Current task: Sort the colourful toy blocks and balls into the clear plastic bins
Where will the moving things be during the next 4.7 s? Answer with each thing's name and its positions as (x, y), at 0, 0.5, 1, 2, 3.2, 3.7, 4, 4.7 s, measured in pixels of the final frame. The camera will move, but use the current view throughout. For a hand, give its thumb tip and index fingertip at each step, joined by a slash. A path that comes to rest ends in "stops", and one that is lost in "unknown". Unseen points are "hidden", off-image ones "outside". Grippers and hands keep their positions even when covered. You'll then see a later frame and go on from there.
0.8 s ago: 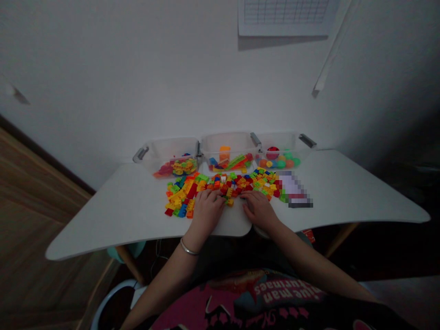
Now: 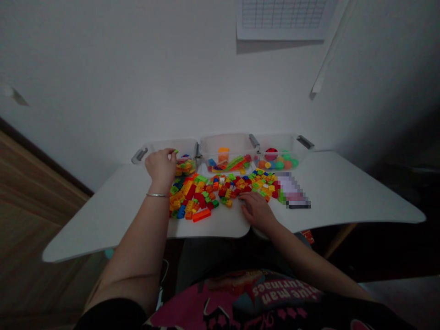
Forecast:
small blue block: hidden hidden hidden (239, 200) (248, 141) hidden hidden hidden
left hand: (175, 153)/(175, 153) (184, 163)/(179, 152) (197, 172)/(193, 160) (225, 206)/(229, 196) stops
right hand: (243, 206)/(238, 200) (244, 206)/(238, 200) (243, 205)/(238, 200) (244, 203)/(238, 198) (251, 143)/(245, 140) (237, 151)/(240, 156) (238, 151)/(237, 152) (232, 190)/(225, 183)

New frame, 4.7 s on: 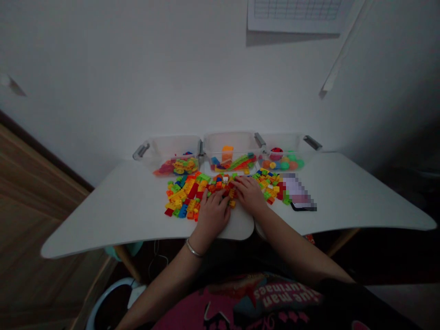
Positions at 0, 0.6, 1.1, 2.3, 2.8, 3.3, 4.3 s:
red block: hidden (234, 187) (257, 158) hidden hidden hidden hidden
orange block: (255, 197) (255, 197) (255, 197) (255, 197) (255, 196) (255, 195) (264, 151)
right hand: (237, 190)/(229, 183) (235, 189)/(231, 190) (252, 160)/(251, 155) (243, 157)/(238, 154) (252, 196)/(251, 192) (257, 197)/(254, 193) (262, 153)/(264, 142)

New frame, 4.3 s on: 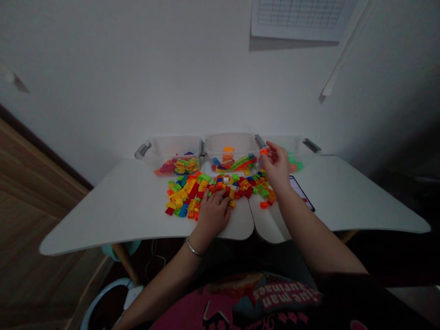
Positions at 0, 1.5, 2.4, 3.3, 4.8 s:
right hand: (263, 154)/(265, 143) (253, 177)/(248, 171) (260, 202)/(259, 197) (256, 202)/(259, 199) (239, 153)/(237, 152)

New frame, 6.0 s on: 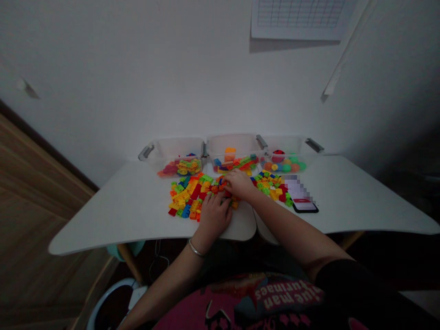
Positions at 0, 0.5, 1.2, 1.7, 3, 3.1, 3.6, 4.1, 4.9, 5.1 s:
thin orange block: (223, 185) (229, 166) hidden hidden hidden hidden hidden hidden hidden hidden
right hand: (224, 186)/(223, 184) (229, 168)/(222, 164) (241, 152)/(239, 155) (244, 151)/(238, 150) (239, 181)/(238, 176) (239, 178)/(236, 168) (241, 148)/(238, 151) (243, 143)/(237, 146) (241, 184)/(239, 180) (241, 184)/(241, 181)

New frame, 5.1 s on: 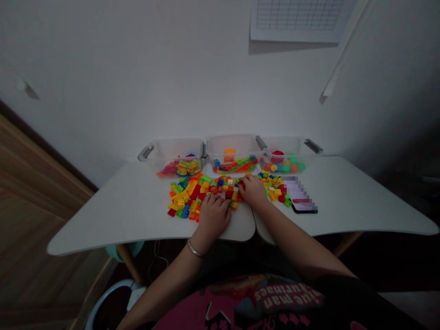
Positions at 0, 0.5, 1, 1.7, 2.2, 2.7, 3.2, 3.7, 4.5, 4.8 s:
dark red block: (241, 184) (243, 186) (244, 184) (242, 183) (245, 160) hidden hidden hidden hidden hidden
right hand: (240, 184)/(240, 181) (242, 185)/(239, 185) (240, 185)/(244, 182) (240, 184)/(243, 182) (245, 163)/(242, 158) (241, 150)/(243, 156) (250, 144)/(244, 148) (239, 182)/(235, 179) stops

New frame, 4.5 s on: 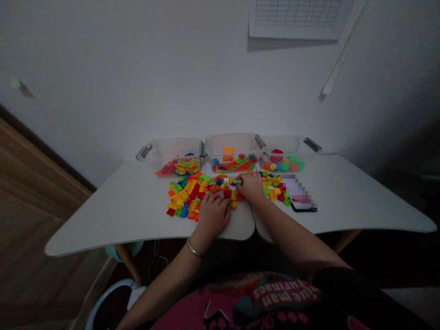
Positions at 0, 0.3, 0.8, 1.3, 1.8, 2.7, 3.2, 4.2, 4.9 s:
light green block: (239, 182) (238, 179) (248, 146) hidden hidden hidden hidden hidden hidden
flat orange block: hidden hidden hidden hidden hidden (247, 185) (245, 187) (252, 147) hidden
right hand: (238, 182)/(238, 180) (239, 181)/(235, 177) (247, 147)/(243, 144) (244, 148)/(243, 154) (242, 150)/(242, 155) (247, 187)/(242, 183) (244, 192)/(241, 187) (249, 148)/(246, 144) (238, 150)/(239, 154)

